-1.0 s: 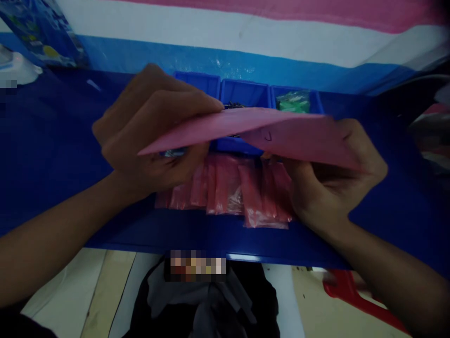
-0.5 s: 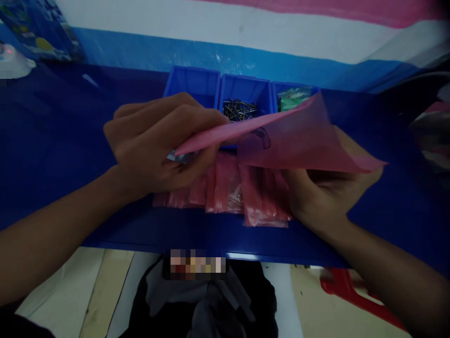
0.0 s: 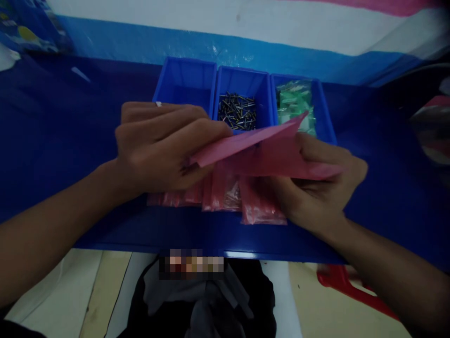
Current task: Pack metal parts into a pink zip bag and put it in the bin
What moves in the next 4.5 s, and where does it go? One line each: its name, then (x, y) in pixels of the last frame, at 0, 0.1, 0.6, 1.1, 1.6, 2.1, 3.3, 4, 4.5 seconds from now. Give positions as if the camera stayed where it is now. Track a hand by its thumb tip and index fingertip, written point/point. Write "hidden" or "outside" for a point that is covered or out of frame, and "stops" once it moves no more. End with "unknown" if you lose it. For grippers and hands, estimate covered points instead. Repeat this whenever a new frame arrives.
pink zip bag: (264, 153) (254, 159) (231, 188) (233, 183) (238, 170) (239, 168) (237, 175) (229, 186) (229, 186)
right hand: (265, 160)/(273, 180) (261, 169)/(266, 189) (241, 189)/(235, 204) (247, 186)/(238, 203) (260, 181)/(246, 191) (258, 182)/(246, 190) (256, 184)/(240, 199) (245, 187)/(237, 205) (247, 185)/(236, 203)

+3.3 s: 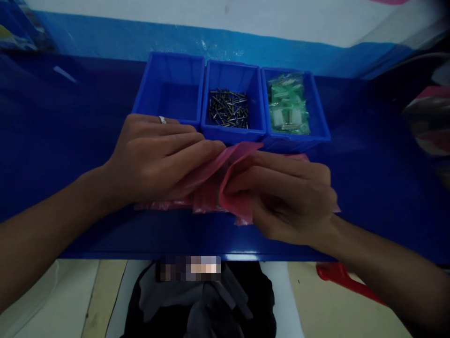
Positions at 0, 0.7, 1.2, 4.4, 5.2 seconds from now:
pink zip bag: (226, 176) (219, 187) (219, 187) (209, 138) (138, 71)
left hand: (214, 167)/(217, 157) (214, 172)/(209, 171) (225, 174)/(213, 164) (247, 187)/(245, 60) (155, 84)/outside
right hand: (247, 184)/(231, 201) (236, 187)/(228, 206) (237, 185)/(228, 204) (225, 191)/(217, 158) (241, 164)/(223, 143)

